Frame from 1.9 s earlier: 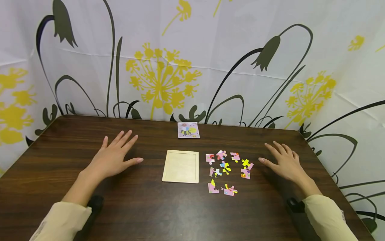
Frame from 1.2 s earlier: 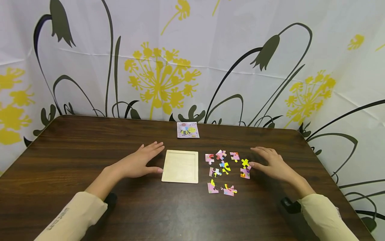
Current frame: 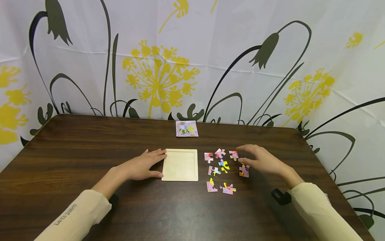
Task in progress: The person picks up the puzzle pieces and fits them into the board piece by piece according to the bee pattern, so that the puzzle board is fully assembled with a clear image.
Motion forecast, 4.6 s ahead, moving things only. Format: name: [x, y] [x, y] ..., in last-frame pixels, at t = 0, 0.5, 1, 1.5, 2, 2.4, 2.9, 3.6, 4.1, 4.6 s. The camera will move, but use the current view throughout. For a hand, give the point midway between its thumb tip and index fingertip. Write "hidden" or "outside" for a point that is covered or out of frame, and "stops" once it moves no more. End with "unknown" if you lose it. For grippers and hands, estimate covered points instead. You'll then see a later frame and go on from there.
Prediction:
pink corner puzzle piece with red patch: [208, 157] [208, 157] [208, 157] [208, 157] [208, 156] [208, 156] [206, 152] [186, 153] [174, 156] [171, 156]
right hand: [229, 154] [216, 150] [206, 154] [203, 157] [203, 157] [203, 156] [201, 152] [183, 152] [171, 155] [167, 156]

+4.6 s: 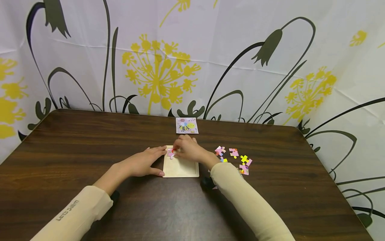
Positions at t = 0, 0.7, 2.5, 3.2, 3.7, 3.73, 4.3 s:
right hand: [167, 153] [167, 153] [198, 146] [213, 148] stops

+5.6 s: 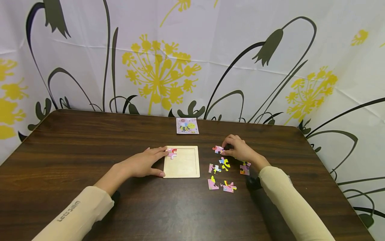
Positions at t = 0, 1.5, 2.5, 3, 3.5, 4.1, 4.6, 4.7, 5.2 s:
pink edge puzzle piece with red tab: [218, 149] [205, 144] [182, 152] stops
right hand: [214, 151] [202, 145] [179, 153] stops

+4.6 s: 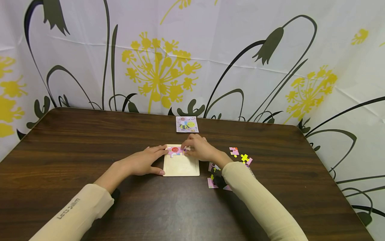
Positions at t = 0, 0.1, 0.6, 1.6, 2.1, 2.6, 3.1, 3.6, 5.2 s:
right hand: [176, 152] [176, 152] [178, 151] [207, 147] [225, 150] [227, 151] stops

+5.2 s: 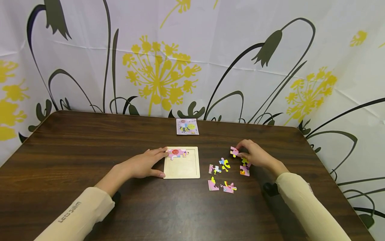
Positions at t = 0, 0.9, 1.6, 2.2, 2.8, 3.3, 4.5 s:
pink corner puzzle piece with yellow tab: [235, 151] [215, 147] [195, 150] [192, 152] stops
right hand: [229, 152] [209, 147] [190, 150] [186, 152] stops

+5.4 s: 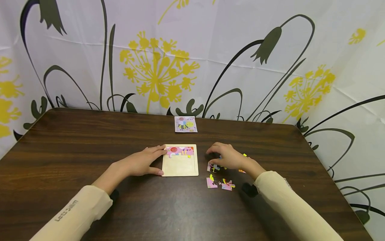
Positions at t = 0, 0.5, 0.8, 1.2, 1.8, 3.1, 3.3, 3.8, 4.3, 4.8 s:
pink edge puzzle piece with bee stripes: [212, 167] [212, 167] [213, 167] [213, 167] [212, 167] [211, 165] [211, 165] [212, 165] [209, 160] [201, 154]
right hand: [200, 158] [206, 167] [207, 168] [207, 169] [206, 168] [206, 166] [206, 166] [206, 166] [204, 160] [196, 154]

